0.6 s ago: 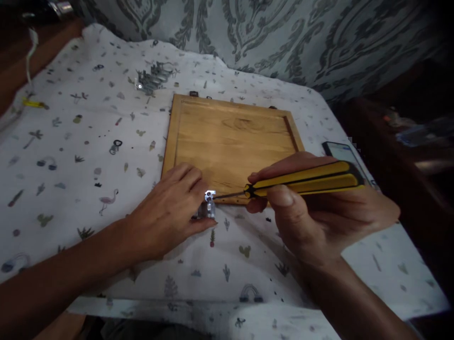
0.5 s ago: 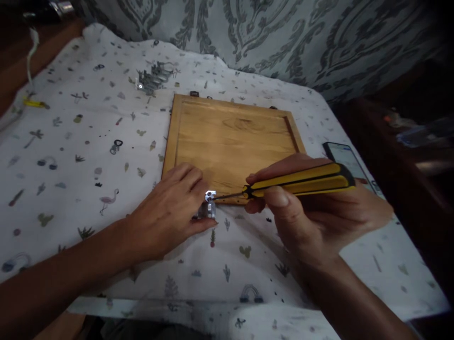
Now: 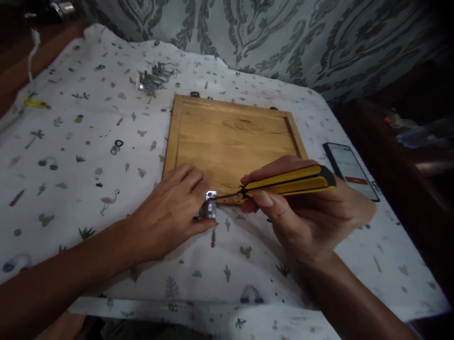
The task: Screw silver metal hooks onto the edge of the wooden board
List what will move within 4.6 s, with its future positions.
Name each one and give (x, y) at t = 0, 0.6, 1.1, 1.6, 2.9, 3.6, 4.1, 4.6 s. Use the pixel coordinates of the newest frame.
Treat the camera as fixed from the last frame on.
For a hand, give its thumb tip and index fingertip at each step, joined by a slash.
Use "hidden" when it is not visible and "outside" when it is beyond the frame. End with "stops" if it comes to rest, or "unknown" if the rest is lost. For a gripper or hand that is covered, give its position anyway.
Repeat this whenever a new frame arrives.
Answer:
yellow and black screwdriver: (265, 187) (265, 179) (258, 180) (309, 167) (256, 185) (258, 188) (271, 180) (262, 182)
right hand: (244, 188)/(249, 182) (255, 195)/(241, 182) (241, 196)/(244, 197) (291, 170)/(284, 186) (225, 200)/(245, 195) (225, 197)/(252, 199) (245, 182)/(261, 193) (234, 189)/(250, 192)

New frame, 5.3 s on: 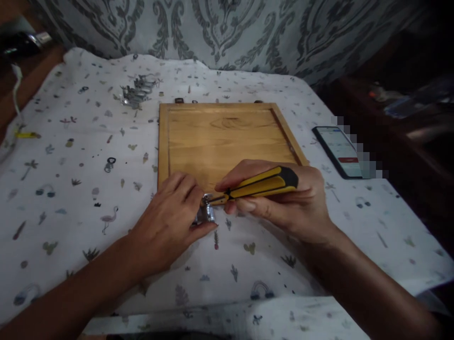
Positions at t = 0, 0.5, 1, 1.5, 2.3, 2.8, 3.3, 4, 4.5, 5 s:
yellow and black screwdriver: (245, 189) (245, 191) (291, 168) (267, 170) (268, 167) (264, 170) (263, 168) (268, 168) (278, 161) (253, 153)
left hand: (212, 220)/(205, 206) (214, 220)/(206, 207) (212, 220)/(203, 208) (212, 222)/(203, 206) (188, 182)/(187, 192) (217, 236)/(204, 194) (217, 236)/(201, 199) (215, 221)/(197, 193) (129, 139)/(119, 170) (111, 128)/(105, 134)
right hand: (227, 207)/(222, 194) (219, 207)/(226, 197) (279, 166)/(264, 167) (249, 170)/(246, 171) (258, 162)/(253, 170) (251, 168)/(253, 175) (248, 164)/(253, 171) (261, 163)/(254, 171) (285, 140)/(257, 156) (246, 157)/(231, 159)

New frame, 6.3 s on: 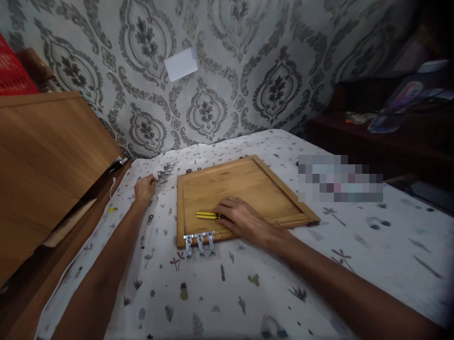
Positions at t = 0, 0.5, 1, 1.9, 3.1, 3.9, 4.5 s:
yellow and black screwdriver: (215, 216) (214, 216) (213, 208) (217, 207) stops
silver metal hook: hidden (154, 181) (155, 185) (231, 235) (234, 235) (223, 233) (225, 239)
right hand: (217, 218)/(212, 216) (219, 216)/(214, 216) (219, 205)/(213, 202) (232, 251)/(232, 252) (235, 247)/(238, 257) (224, 242)/(230, 255) (221, 251)/(231, 260)

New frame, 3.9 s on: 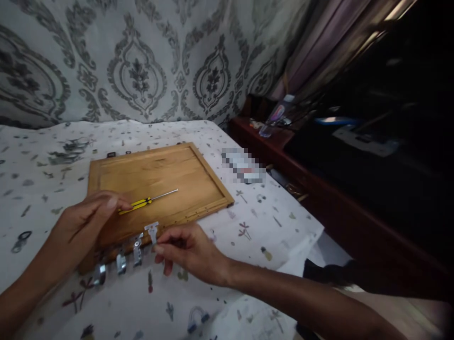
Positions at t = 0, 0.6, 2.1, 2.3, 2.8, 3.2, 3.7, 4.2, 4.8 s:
left hand: (118, 200)/(129, 210) (124, 211)/(134, 216) (138, 218)/(143, 232) (140, 219)/(145, 231) (143, 222)/(147, 233) (145, 227)/(146, 237) (152, 246)/(152, 235) (160, 250)/(151, 238) (162, 243)/(153, 234)
right hand: (151, 250)/(160, 256) (148, 260)/(161, 260) (148, 254)/(156, 263) (148, 253)/(156, 263) (145, 255)/(156, 262) (148, 253)/(155, 263) (153, 253)/(158, 264) (156, 250)/(160, 266) (160, 248)/(158, 267)

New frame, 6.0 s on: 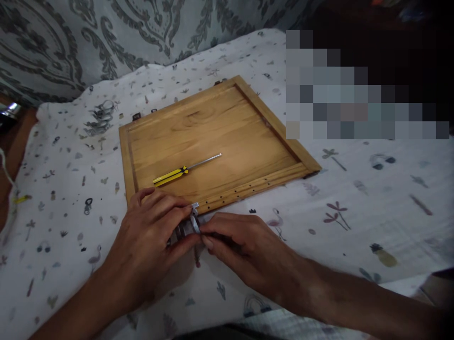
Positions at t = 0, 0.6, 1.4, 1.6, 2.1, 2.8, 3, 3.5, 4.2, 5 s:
left hand: (199, 224)/(193, 215) (204, 228)/(195, 216) (204, 228)/(194, 216) (200, 231)/(189, 209) (207, 232)/(191, 214) (204, 224)/(190, 216) (204, 223)/(190, 216) (201, 224)/(191, 218) stops
right hand: (204, 236)/(198, 250) (219, 222)/(199, 216) (213, 225)/(199, 217) (211, 226)/(200, 219) (210, 226)/(200, 220) (212, 226)/(200, 219) (212, 227)/(201, 219) (213, 227)/(200, 218) (211, 227)/(199, 219) (214, 228)/(198, 215)

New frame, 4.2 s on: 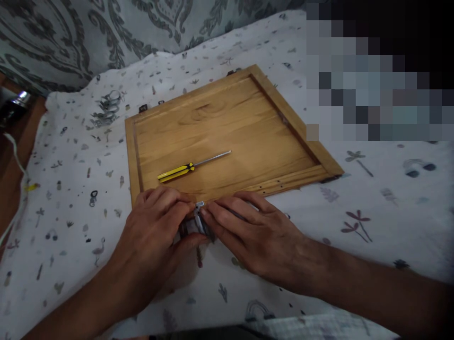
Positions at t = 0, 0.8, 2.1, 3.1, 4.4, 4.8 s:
left hand: (203, 224)/(194, 223) (204, 225)/(195, 220) (178, 207)/(191, 211) (206, 227)/(195, 215) (179, 217)/(173, 193) (121, 172)/(123, 169)

